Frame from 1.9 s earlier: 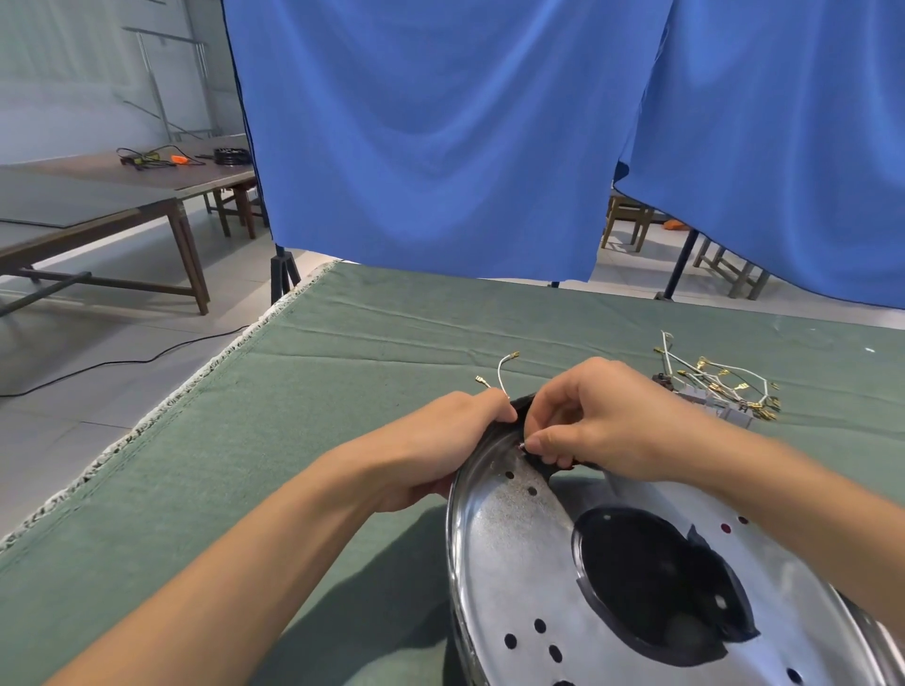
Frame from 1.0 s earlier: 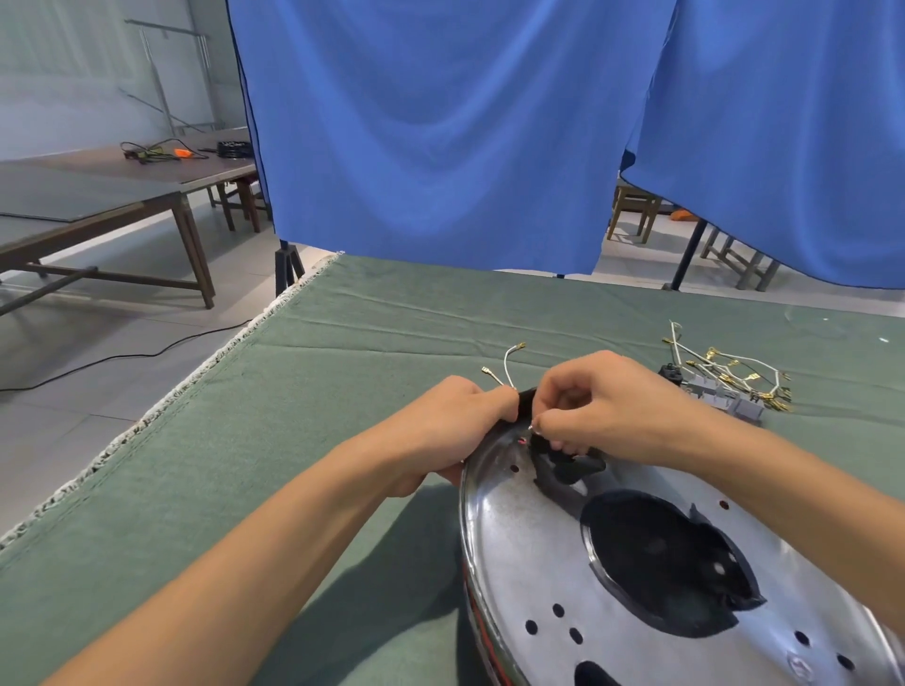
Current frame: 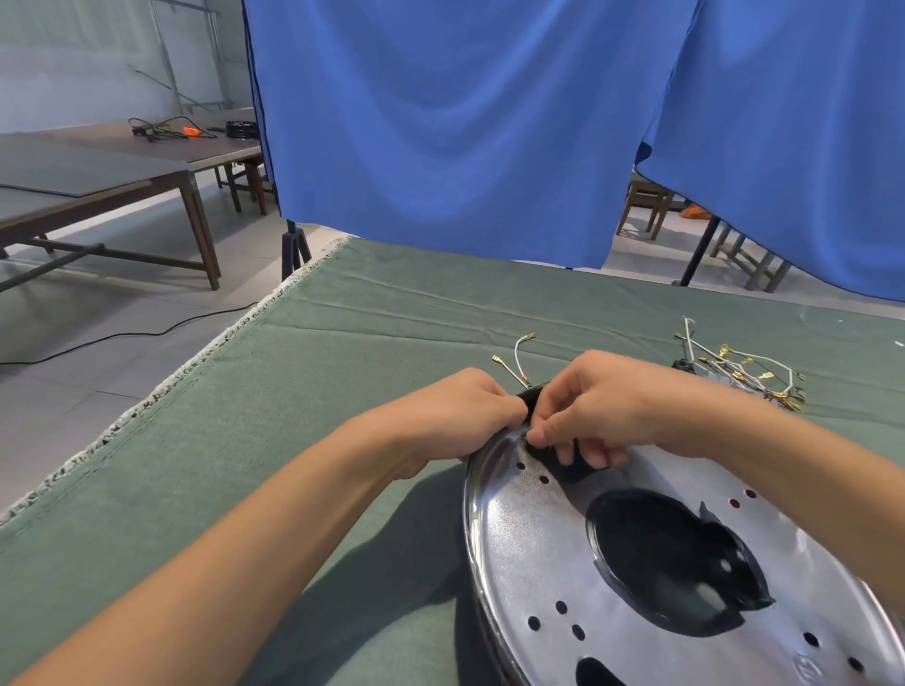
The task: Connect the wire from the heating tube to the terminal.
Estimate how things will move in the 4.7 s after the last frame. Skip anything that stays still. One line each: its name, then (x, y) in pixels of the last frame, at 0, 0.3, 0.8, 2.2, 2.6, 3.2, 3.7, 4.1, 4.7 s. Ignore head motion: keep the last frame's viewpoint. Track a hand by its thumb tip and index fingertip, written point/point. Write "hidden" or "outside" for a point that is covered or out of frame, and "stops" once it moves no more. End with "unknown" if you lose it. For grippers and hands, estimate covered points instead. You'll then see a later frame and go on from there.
black and orange screwdriver: hidden hidden hidden (486, 406) (487, 402) (490, 392) (518, 318) (607, 223) (656, 230)
left hand: (515, 415)/(506, 434) (516, 412)/(503, 429) (528, 401)/(531, 430) (469, 392)/(471, 390) (464, 390)/(462, 389) (442, 378)/(437, 378) (429, 351)/(424, 361) (491, 311)/(499, 319) (487, 409)/(537, 392)
right hand: (525, 438)/(538, 450) (532, 443)/(535, 449) (531, 444)/(544, 456) (515, 415)/(537, 452) (518, 426)/(541, 452) (530, 398)/(540, 449) (575, 325)/(594, 374) (650, 125)/(651, 170) (676, 93)/(733, 127)

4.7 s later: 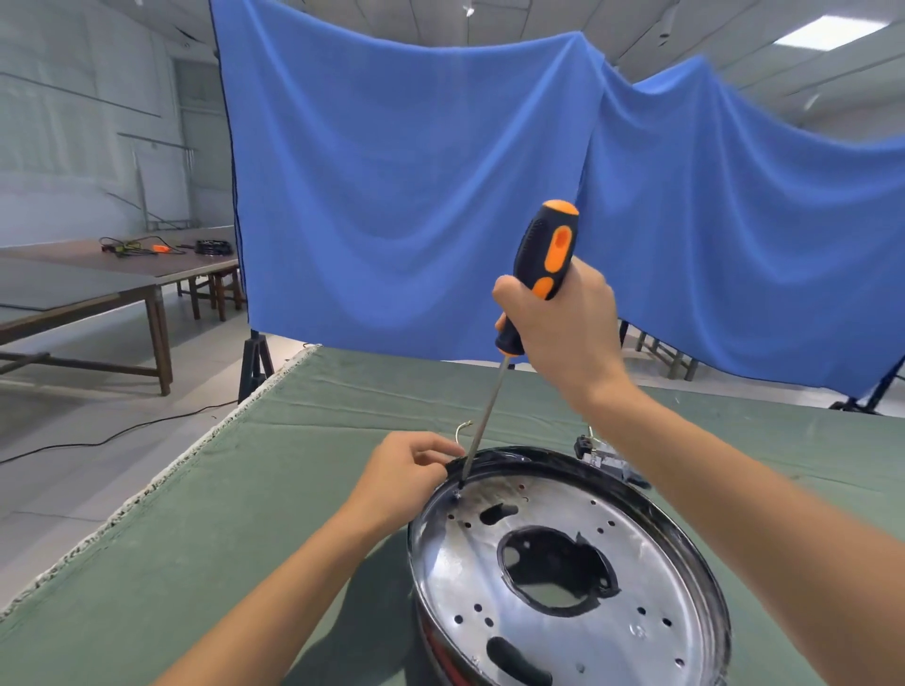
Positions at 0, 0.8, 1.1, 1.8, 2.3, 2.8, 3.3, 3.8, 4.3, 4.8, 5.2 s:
black and orange screwdriver: (509, 354) (497, 369) (498, 366) (499, 369) (501, 368) (494, 356) (486, 360) (491, 363) (505, 367) (561, 366) (622, 384)
small silver screw: (460, 492) (460, 492) (460, 492) (460, 492) (460, 492) hidden hidden hidden hidden hidden (459, 410)
left hand: (429, 474)/(464, 459) (426, 483)/(467, 474) (428, 484)/(470, 477) (428, 481)/(469, 479) (432, 480)/(467, 476) (482, 453)/(473, 466) (472, 453)/(475, 461) (472, 468)/(477, 461) (468, 476)/(475, 463) (467, 473)/(477, 466) (456, 429)/(463, 420)
right hand: (508, 290)/(536, 306) (497, 305)/(518, 318) (496, 303)/(519, 316) (496, 308)/(518, 319) (500, 306)/(524, 321) (470, 275)/(505, 308) (489, 267)/(503, 264) (495, 269)/(511, 269) (512, 271)/(531, 270) (598, 278)/(616, 288) (706, 351)/(706, 368)

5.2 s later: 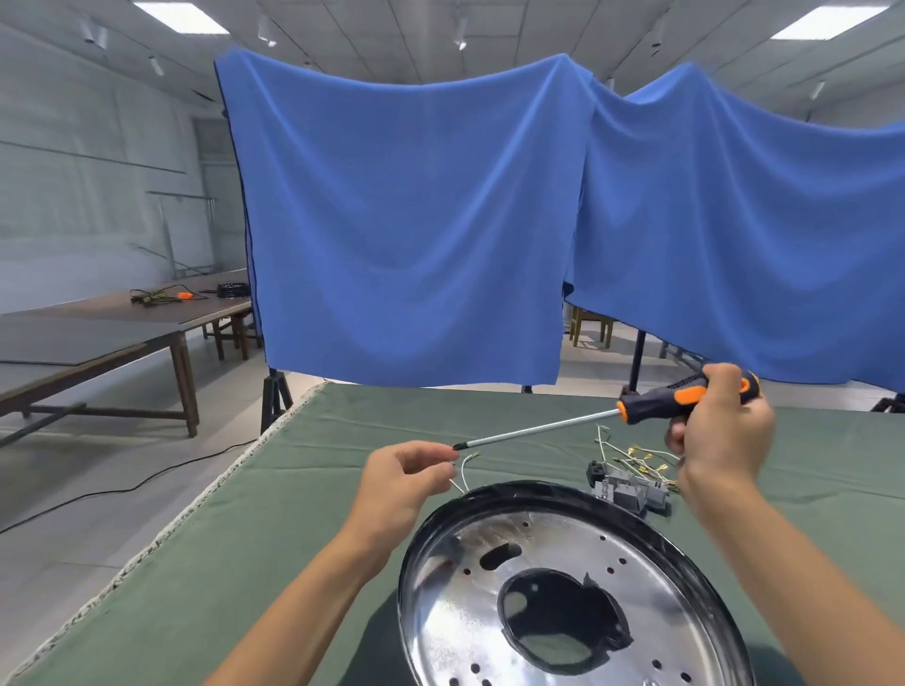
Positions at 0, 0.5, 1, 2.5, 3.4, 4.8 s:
black and orange screwdriver: (621, 410) (612, 419) (603, 424) (610, 421) (619, 408) (608, 423)
small silver screw: (452, 448) (451, 470) (451, 484) (450, 501) (448, 486) (476, 512)
left hand: (451, 469)/(457, 459) (447, 479)/(456, 466) (445, 477)/(462, 470) (442, 505)/(456, 502) (443, 500)/(456, 492) (422, 478)/(447, 477)
right hand: (706, 370)/(707, 390) (690, 372)/(692, 388) (675, 369)/(678, 388) (685, 360)/(689, 379) (701, 347)/(700, 365) (681, 348)/(686, 365)

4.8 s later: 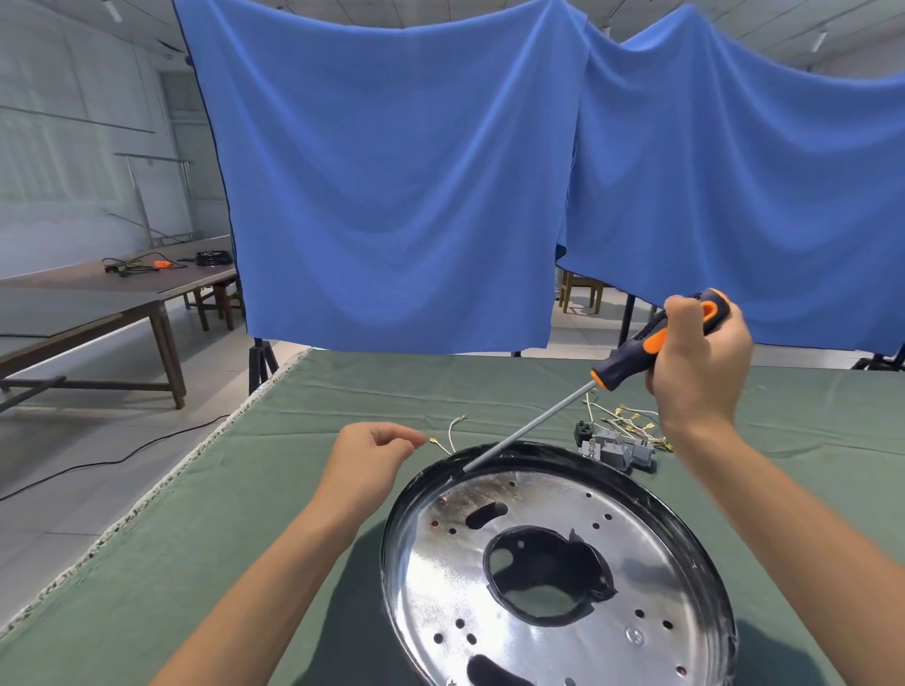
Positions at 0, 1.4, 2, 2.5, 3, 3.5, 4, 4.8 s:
black and orange screwdriver: (597, 380) (529, 368) (471, 369) (529, 355) (594, 383) stops
small silver screw: (461, 472) (436, 497) (428, 504) (427, 484) (426, 456) (416, 438) (415, 434) (414, 424)
left hand: (407, 440)/(432, 439) (439, 468)/(452, 489) (436, 463)/(455, 487) (423, 507)/(419, 520) (403, 454)/(434, 453) (415, 435)/(425, 450) (415, 432)/(429, 437) (419, 424)/(430, 426)
right hand: (674, 299)/(679, 318) (566, 260)/(586, 273) (464, 264)/(488, 261) (573, 246)/(590, 258) (678, 316)/(686, 332) (685, 330)/(685, 345) (683, 340)/(680, 357) (685, 343)/(681, 358)

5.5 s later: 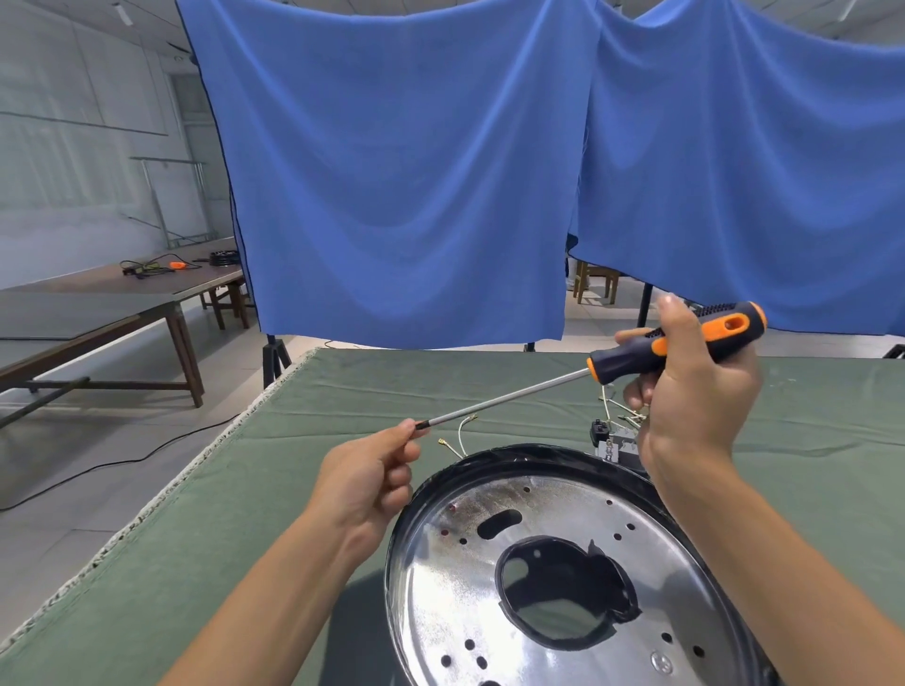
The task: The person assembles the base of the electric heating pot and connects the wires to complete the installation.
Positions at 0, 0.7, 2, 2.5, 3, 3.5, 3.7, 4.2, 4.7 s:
round red cooker housing with silver perforated plate: (566, 591) (567, 592) (562, 587) (558, 587) (564, 585) (558, 588) (559, 589) (559, 587) (557, 571)
black and orange screwdriver: (591, 369) (608, 385) (632, 402) (606, 398) (598, 391) (591, 386) (582, 384) (489, 345) (457, 337)
small silver screw: (413, 427) (438, 438) (457, 478) (444, 495) (444, 495) (443, 495) (440, 496) (427, 505) (418, 499)
left hand: (416, 427)/(431, 433) (438, 481)/(449, 515) (442, 448)/(464, 473) (447, 455)/(478, 481) (447, 454)/(463, 473) (442, 457)/(465, 479) (447, 459)/(465, 482) (445, 463)/(465, 493) (438, 454)/(458, 476)
right hand: (666, 296)/(677, 327) (684, 315)/(698, 345) (704, 324)/(716, 348) (669, 308)/(693, 342) (660, 295)/(688, 328) (649, 286)/(675, 318) (637, 283)/(662, 317) (514, 210)/(525, 261) (439, 190)/(472, 209)

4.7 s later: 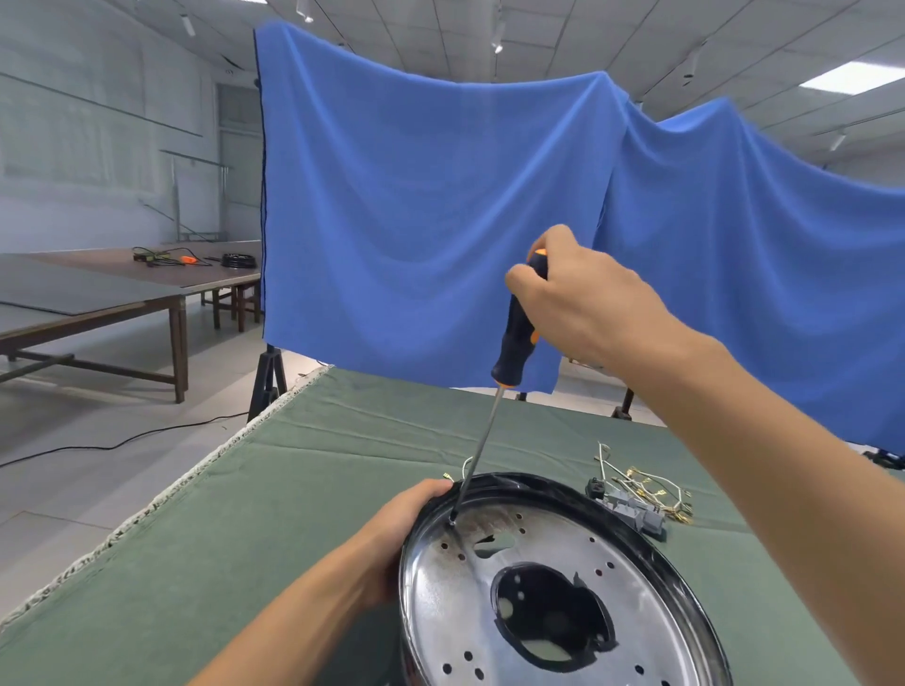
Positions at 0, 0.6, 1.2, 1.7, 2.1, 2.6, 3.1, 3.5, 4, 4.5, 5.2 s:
round red cooker housing with silver perforated plate: (553, 615) (545, 603) (543, 601) (541, 604) (540, 602) (543, 607) (544, 605) (544, 605) (545, 612) (520, 590) (466, 601)
black and orange screwdriver: (503, 383) (483, 385) (489, 392) (490, 394) (493, 400) (491, 400) (486, 394) (494, 400) (505, 400) (541, 379) (509, 442)
small silver screw: (451, 523) (446, 516) (443, 521) (444, 524) (446, 523) (447, 524) (445, 524) (445, 528) (446, 528) (414, 518) (363, 534)
left hand: (455, 486)/(465, 511) (446, 480)/(459, 506) (445, 489)/(471, 515) (450, 477)/(459, 504) (452, 476)/(454, 505) (447, 481)/(456, 508) (446, 479)/(458, 506) (448, 481)/(460, 507) (450, 488)/(472, 513) (431, 461)/(435, 499) (344, 520)/(358, 520)
right hand: (513, 261)/(533, 279) (482, 282)/(494, 291) (469, 283)/(517, 291) (473, 305)/(501, 300) (480, 292)/(534, 304) (485, 289)/(532, 302) (474, 315)/(502, 322) (488, 317)/(512, 318) (527, 290)/(563, 304) (610, 277)/(628, 304) (552, 479)/(516, 479)

